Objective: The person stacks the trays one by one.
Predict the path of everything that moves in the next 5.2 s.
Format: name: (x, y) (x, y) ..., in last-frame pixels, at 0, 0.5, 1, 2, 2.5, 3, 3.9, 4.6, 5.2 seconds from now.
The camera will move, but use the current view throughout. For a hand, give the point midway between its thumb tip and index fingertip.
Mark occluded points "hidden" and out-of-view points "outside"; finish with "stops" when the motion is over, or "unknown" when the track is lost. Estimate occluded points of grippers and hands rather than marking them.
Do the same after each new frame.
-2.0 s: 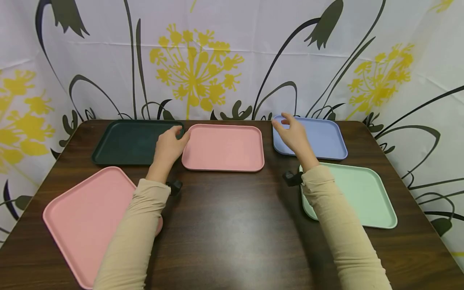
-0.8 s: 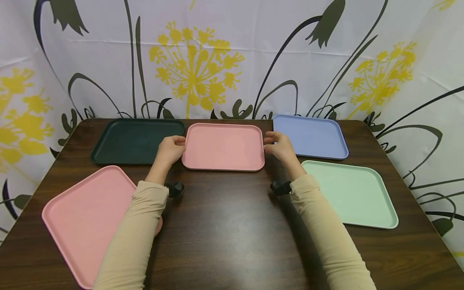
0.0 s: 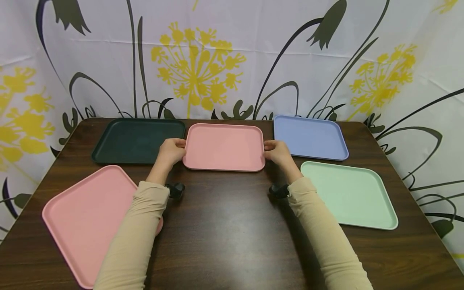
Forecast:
small pink tray: (225, 147) (226, 147) (227, 148) (230, 152) (235, 154) (235, 161) (238, 166) stops
left hand: (177, 146) (179, 148) (181, 150) (184, 152) (186, 154) (187, 161) (191, 164) (189, 167) (188, 168)
right hand: (252, 149) (254, 151) (256, 153) (259, 154) (265, 156) (266, 161) (269, 165) stops

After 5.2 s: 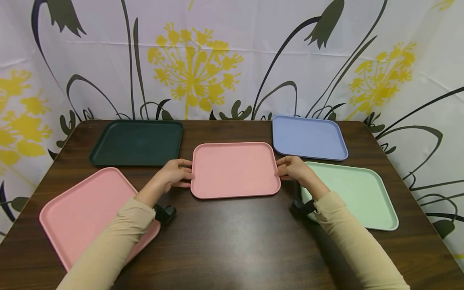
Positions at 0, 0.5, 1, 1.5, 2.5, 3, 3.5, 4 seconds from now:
right hand: (266, 169) (268, 166) (291, 146) (320, 140) (339, 150) (335, 153) stops

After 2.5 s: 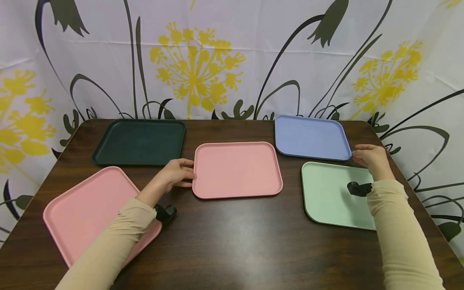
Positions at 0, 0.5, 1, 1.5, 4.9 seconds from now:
left hand: (188, 169) (188, 169) (188, 169) (188, 169) (185, 155)

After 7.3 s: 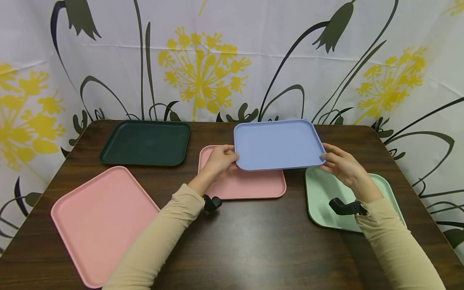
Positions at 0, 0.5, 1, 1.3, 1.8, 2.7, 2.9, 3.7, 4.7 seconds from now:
blue tray: (278, 145) (272, 146) (266, 150) (262, 151) (253, 153) (243, 162) (242, 165) (242, 168) (242, 170)
left hand: (229, 151) (222, 151) (216, 153) (211, 154) (201, 151) (194, 160) stops
right hand: (309, 150) (304, 153) (296, 154) (293, 153) (286, 156) (275, 165) (274, 167) (273, 171) (273, 171)

